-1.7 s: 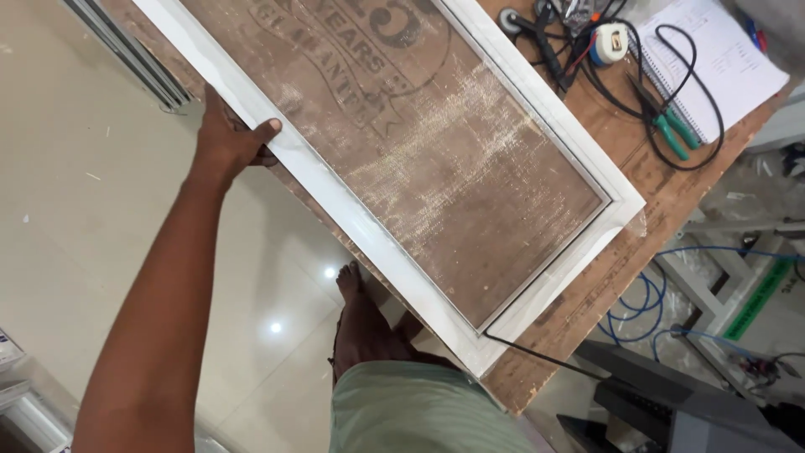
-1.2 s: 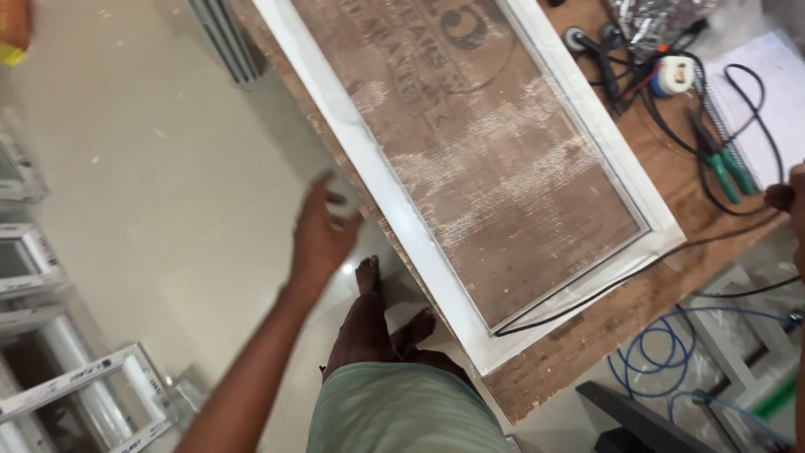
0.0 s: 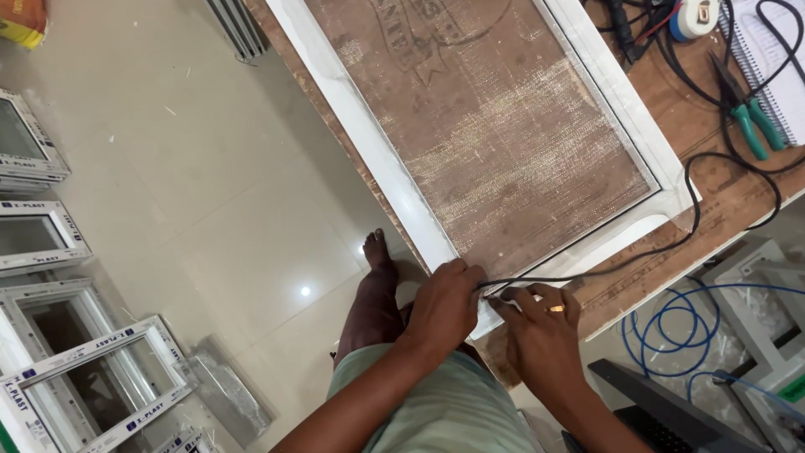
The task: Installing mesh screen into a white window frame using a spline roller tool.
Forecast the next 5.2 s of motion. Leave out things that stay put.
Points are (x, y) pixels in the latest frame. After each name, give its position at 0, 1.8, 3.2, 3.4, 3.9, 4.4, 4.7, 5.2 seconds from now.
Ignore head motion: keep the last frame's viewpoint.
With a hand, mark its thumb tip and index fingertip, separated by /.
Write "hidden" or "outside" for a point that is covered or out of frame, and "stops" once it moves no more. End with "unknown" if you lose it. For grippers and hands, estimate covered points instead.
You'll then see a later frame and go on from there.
green-handled pliers: (742, 108) hidden (542, 306) (546, 308) (535, 303) (544, 315) (544, 315) (534, 308)
black rubber spline cord: (642, 257) (664, 234) (680, 223) (681, 224) (683, 224) (684, 232) stops
left hand: (477, 295)/(482, 286) (492, 280)/(489, 265) (512, 297)/(499, 267) (511, 298)/(500, 269) stops

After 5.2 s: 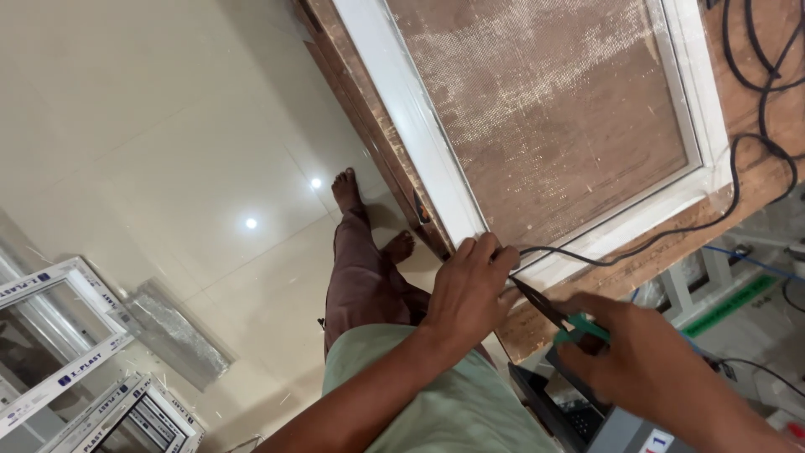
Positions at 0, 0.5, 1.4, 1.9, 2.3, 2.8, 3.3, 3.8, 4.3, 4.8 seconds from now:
green-handled pliers: (566, 323) (569, 331) (566, 333) (738, 316) outside outside stops
two-wheeled spline roller: outside outside outside outside outside outside outside outside (624, 253) (558, 290)
left hand: (511, 293)/(512, 259) (512, 295)/(512, 259) (512, 291)/(510, 260) (483, 242)/(459, 211) (457, 256)/(424, 214) (639, 408)/(542, 309) (549, 342)/(500, 299) (485, 224)/(454, 239) (476, 222)/(460, 233) (489, 225)/(458, 243)
right hand: (564, 353)/(562, 317) (562, 357)/(556, 330) (556, 357)/(559, 324) (637, 321)/(639, 280) (751, 133)/(791, 105) (729, 55)/(758, 30) outside (721, 11)/outside (583, 259)/(591, 247) (528, 284)/(535, 270)

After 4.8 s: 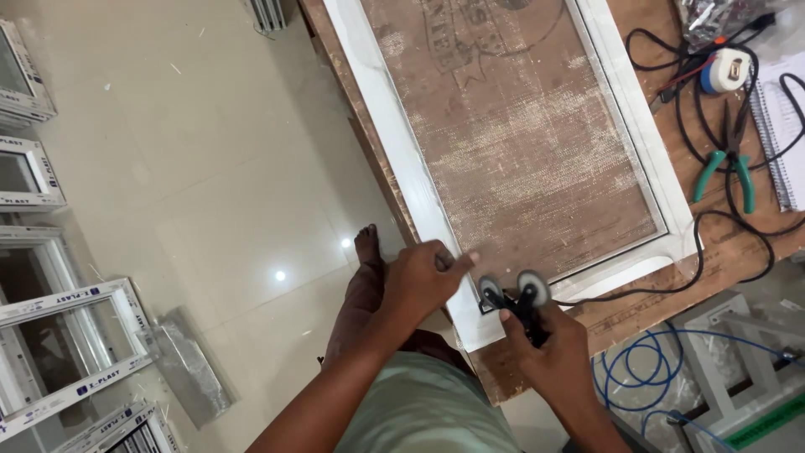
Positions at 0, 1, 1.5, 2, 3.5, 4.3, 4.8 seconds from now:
two-wheeled spline roller: (519, 306) (507, 302) (507, 301) (503, 302) (506, 298) (497, 292) (513, 297)
left hand: (473, 257)/(447, 274) (439, 186)/(439, 203) (417, 120)/(408, 136) (394, 68)/(394, 81) (467, 259)/(452, 262) (469, 265)/(452, 266) (465, 268)/(452, 264)
right hand: (507, 312)/(515, 302) (498, 316)/(504, 290) (493, 316)/(503, 278) (500, 319)/(511, 279) (498, 310)/(514, 306) (495, 306)/(510, 296) (504, 307)/(517, 303)

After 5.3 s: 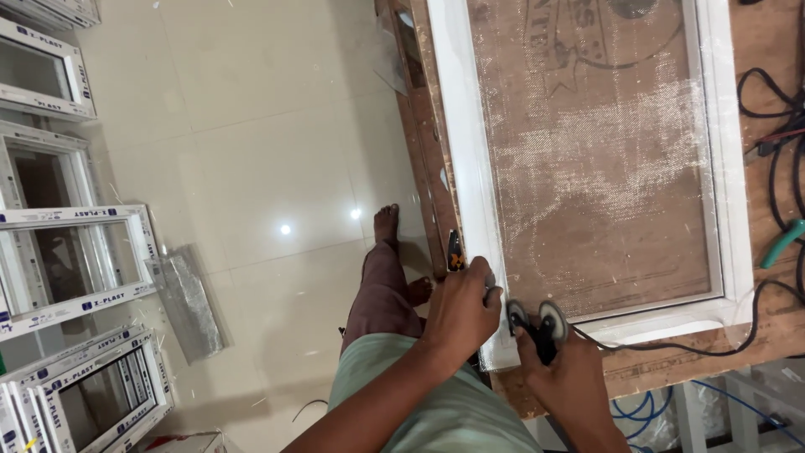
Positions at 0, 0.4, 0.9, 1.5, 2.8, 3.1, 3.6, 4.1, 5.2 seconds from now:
two-wheeled spline roller: (540, 332) (540, 317) (539, 332) (538, 312) (537, 343) (537, 333) (537, 338) (533, 299) (532, 285)
left hand: (496, 291)/(485, 281) (496, 292)/(484, 282) (502, 276)/(481, 285) (499, 279)/(478, 290) (495, 254)/(476, 261) (495, 253)/(475, 259) (493, 253)/(474, 259) (493, 253)/(474, 260) (485, 239)/(469, 251)
right hand: (519, 331)/(528, 323) (518, 321)/(529, 323) (516, 327)/(531, 332) (516, 312)/(528, 313) (515, 341)/(528, 345) (512, 336)/(527, 347) (514, 329)/(526, 330) (508, 292)/(519, 299) (502, 279)/(510, 283)

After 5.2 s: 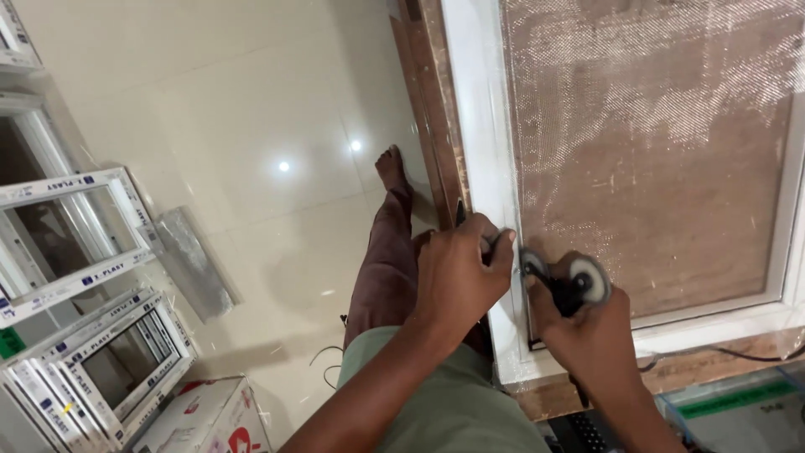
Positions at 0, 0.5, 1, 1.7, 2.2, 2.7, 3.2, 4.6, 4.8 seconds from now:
two-wheeled spline roller: (566, 288) (560, 278) (568, 260) (568, 267) (567, 261) (567, 322) (563, 362) (558, 321) (560, 293)
left hand: (509, 237)/(490, 252) (517, 228)/(489, 237) (509, 225)/(487, 230) (510, 208)/(484, 219) (502, 205)/(480, 215) (512, 213)/(481, 219) (516, 228)/(489, 217) (499, 233)/(477, 188) (499, 234)/(478, 184)
right hand: (530, 282)/(540, 284) (527, 272)/(541, 281) (529, 253)/(546, 255) (528, 259)/(547, 261) (524, 254)/(546, 259) (529, 315)/(547, 323) (531, 354)/(552, 364) (524, 312)/(540, 321) (523, 284)/(541, 293)

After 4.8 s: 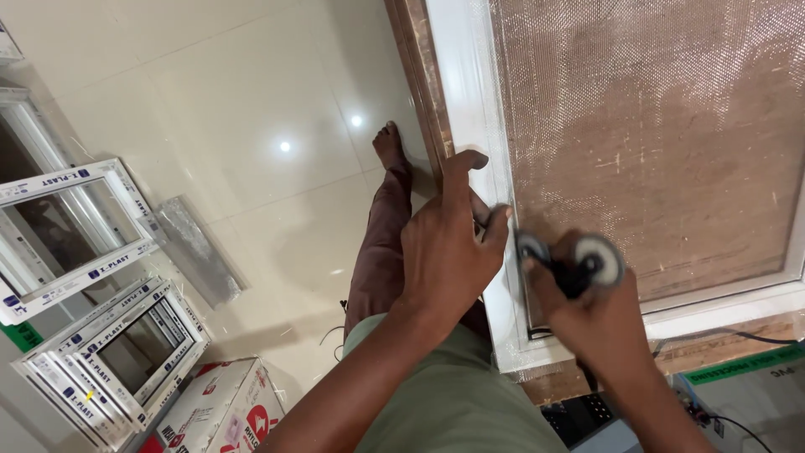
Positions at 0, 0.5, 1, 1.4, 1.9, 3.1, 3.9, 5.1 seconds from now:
two-wheeled spline roller: (570, 273) (567, 255) (567, 264) (570, 251) (569, 242) (573, 219) (572, 210) (581, 202)
left hand: (503, 212)/(478, 157) (501, 212)/(474, 155) (500, 196)/(473, 133) (505, 205)/(472, 141) (508, 197)/(480, 170) (505, 177)/(481, 187) (506, 165)/(487, 164) (511, 159)/(492, 170)
right hand: (530, 265)/(549, 274) (526, 247)/(544, 253) (526, 255)/(544, 264) (530, 242)/(548, 246) (526, 234)/(548, 237) (526, 215)/(547, 218) (526, 200)/(549, 204) (533, 192)/(553, 193)

